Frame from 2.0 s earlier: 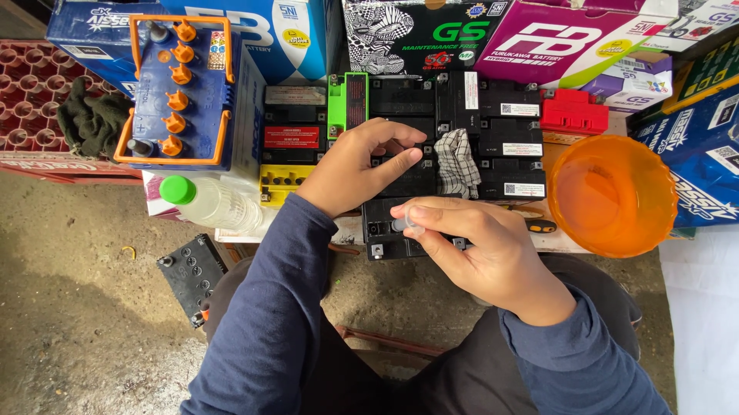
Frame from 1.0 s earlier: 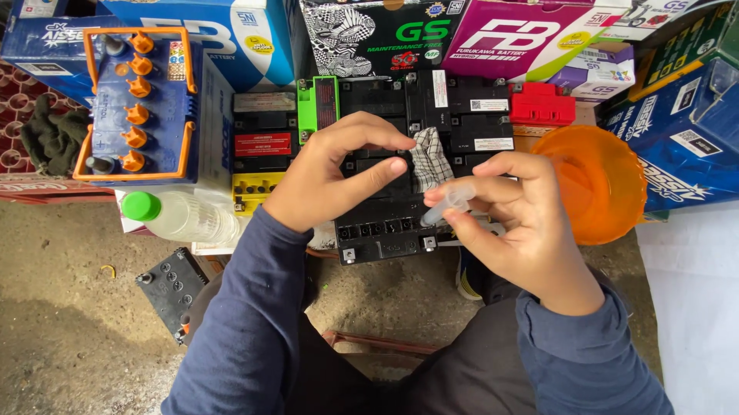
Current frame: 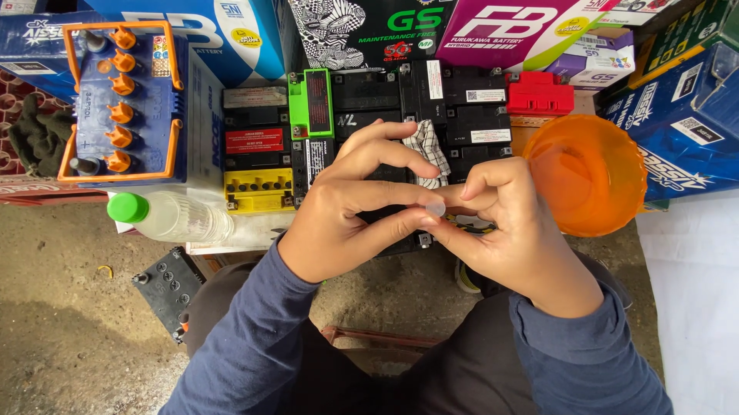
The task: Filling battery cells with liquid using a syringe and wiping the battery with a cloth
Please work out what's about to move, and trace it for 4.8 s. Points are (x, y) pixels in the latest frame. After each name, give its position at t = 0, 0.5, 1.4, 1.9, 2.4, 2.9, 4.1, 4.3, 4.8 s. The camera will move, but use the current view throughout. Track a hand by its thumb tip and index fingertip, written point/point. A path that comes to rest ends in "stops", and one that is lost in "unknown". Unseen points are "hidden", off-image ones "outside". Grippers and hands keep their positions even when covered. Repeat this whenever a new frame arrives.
clear plastic syringe: (433, 209) (438, 206) (434, 203) (422, 208) (415, 210) (414, 210) (415, 207) stops
left hand: (427, 213)/(441, 202) (428, 210)/(447, 199) (428, 211)/(438, 193) (418, 214)/(423, 203) (410, 214)/(416, 207) (405, 211)/(415, 206) (410, 204)/(417, 200) (412, 208)/(421, 202) (416, 211)/(420, 198)
right hand: (430, 228)/(474, 197) (429, 226)/(472, 198) (408, 219)/(402, 200) (406, 220)/(399, 206) (402, 219)/(409, 218) (399, 220)/(408, 221) (400, 219)/(413, 226) (401, 223)/(410, 225) (403, 224)/(395, 212)

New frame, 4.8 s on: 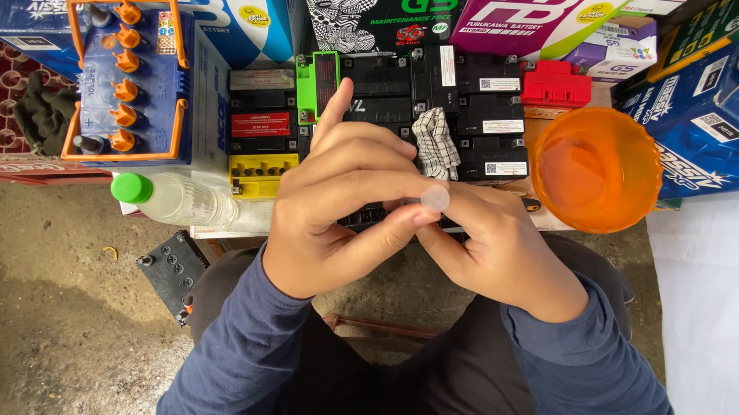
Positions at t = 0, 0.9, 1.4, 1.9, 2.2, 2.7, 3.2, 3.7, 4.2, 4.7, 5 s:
clear plastic syringe: (433, 199) (422, 204) (420, 200) (417, 200) (414, 199) (414, 200) (409, 191) (402, 174) (405, 183) (405, 199) (404, 200)
left hand: (431, 204)/(435, 191) (417, 199)/(430, 188) (419, 193)/(430, 186) (413, 200)/(424, 195) (409, 197)/(418, 195) (410, 197)/(423, 193) (409, 174)/(387, 168) (402, 139)/(358, 128) (408, 156)/(413, 129) (404, 180)/(415, 167) (402, 183)/(414, 179)
right hand: (413, 217)/(406, 204) (411, 211)/(423, 213) (410, 215)/(424, 174) (413, 214)/(450, 180) (411, 212)/(452, 181) (411, 212)/(455, 186) (402, 209)/(441, 176) (398, 204)/(430, 166) (398, 206)/(411, 146) (403, 212)/(407, 184) (399, 212)/(408, 160)

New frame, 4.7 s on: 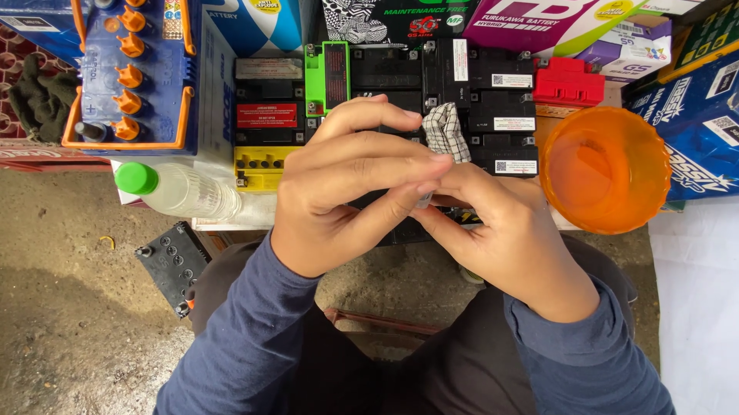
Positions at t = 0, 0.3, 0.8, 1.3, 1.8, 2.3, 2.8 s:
clear plastic syringe: (424, 196) (423, 197) (419, 194) (427, 191) (425, 170) (432, 155) (518, 131)
left hand: (427, 177)/(440, 163) (423, 179)/(438, 175) (426, 184)/(434, 185) (436, 177)/(441, 171) (434, 133)/(373, 119) (432, 120)/(392, 29) (369, 153)/(388, 111)
right hand: (417, 208)/(424, 180) (414, 208)/(427, 155) (417, 206)/(465, 166) (419, 201)/(467, 167) (413, 200)/(463, 169) (416, 196)/(459, 138) (478, 167)/(615, 56)

